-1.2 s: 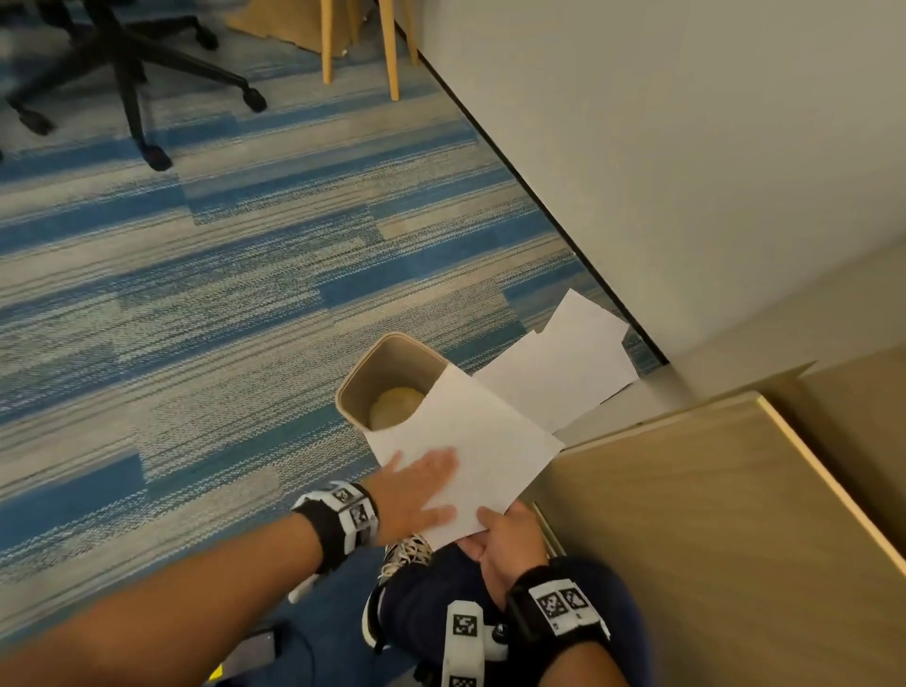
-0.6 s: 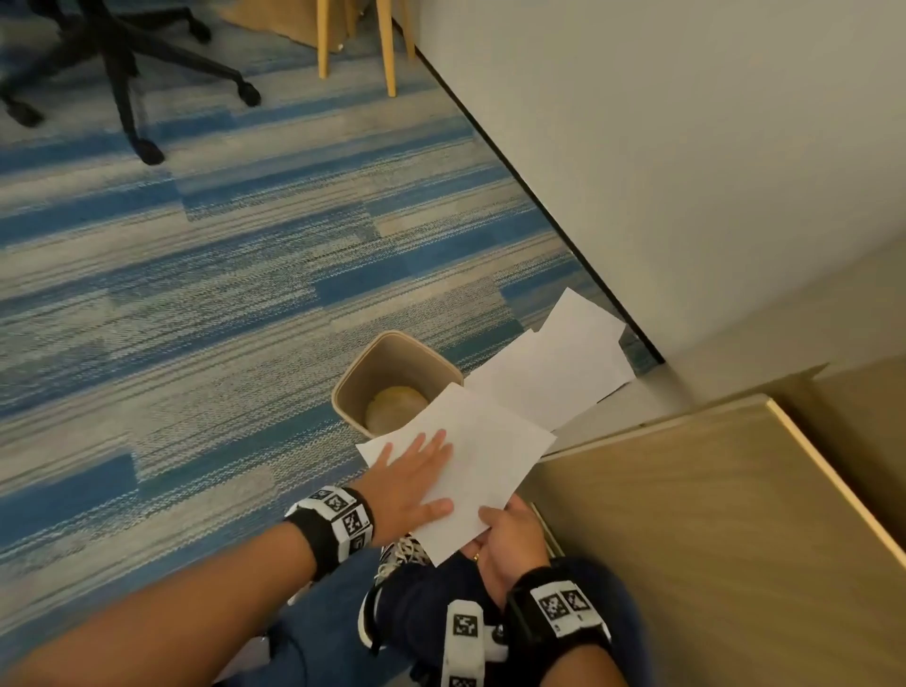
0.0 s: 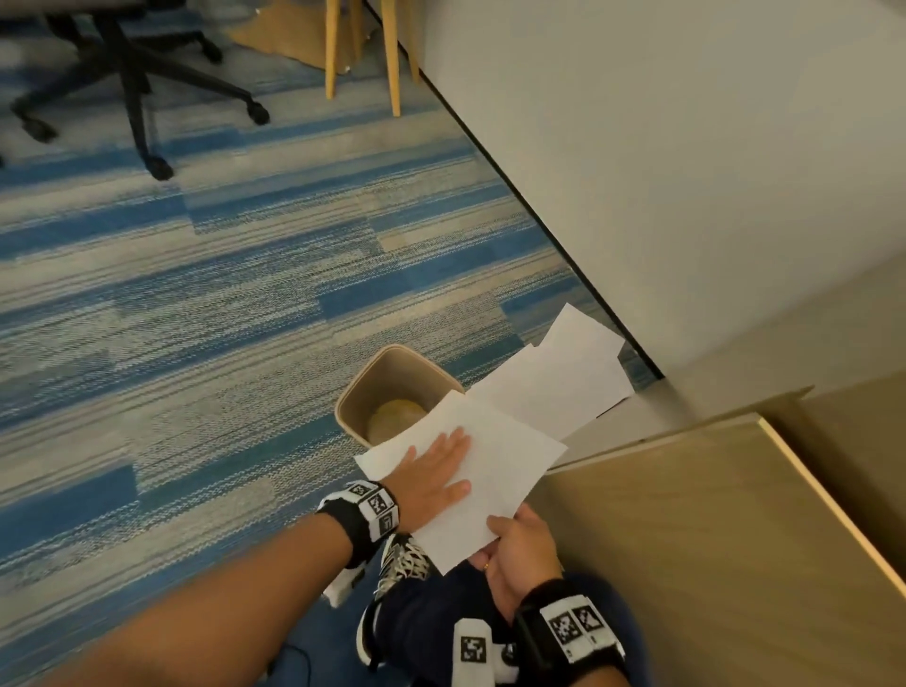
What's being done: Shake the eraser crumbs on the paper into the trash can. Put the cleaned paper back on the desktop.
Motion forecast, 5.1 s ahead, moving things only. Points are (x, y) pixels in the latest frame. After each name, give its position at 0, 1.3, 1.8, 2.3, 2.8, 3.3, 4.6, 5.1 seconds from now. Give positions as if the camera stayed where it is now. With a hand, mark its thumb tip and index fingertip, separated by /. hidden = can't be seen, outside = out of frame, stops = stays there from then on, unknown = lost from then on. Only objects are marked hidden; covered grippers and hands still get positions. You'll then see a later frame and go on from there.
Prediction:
white sheet of paper: (462, 475) (464, 476) (492, 488) (498, 487) outside hidden outside outside
left hand: (475, 480)/(465, 438) (482, 528)/(493, 465) (418, 434)/(412, 445) (385, 412)/(385, 433) (664, 399)/(625, 400) unknown
right hand: (484, 522)/(475, 486) (502, 528)/(484, 490) (555, 570)/(526, 530) (630, 598)/(581, 596) outside unknown

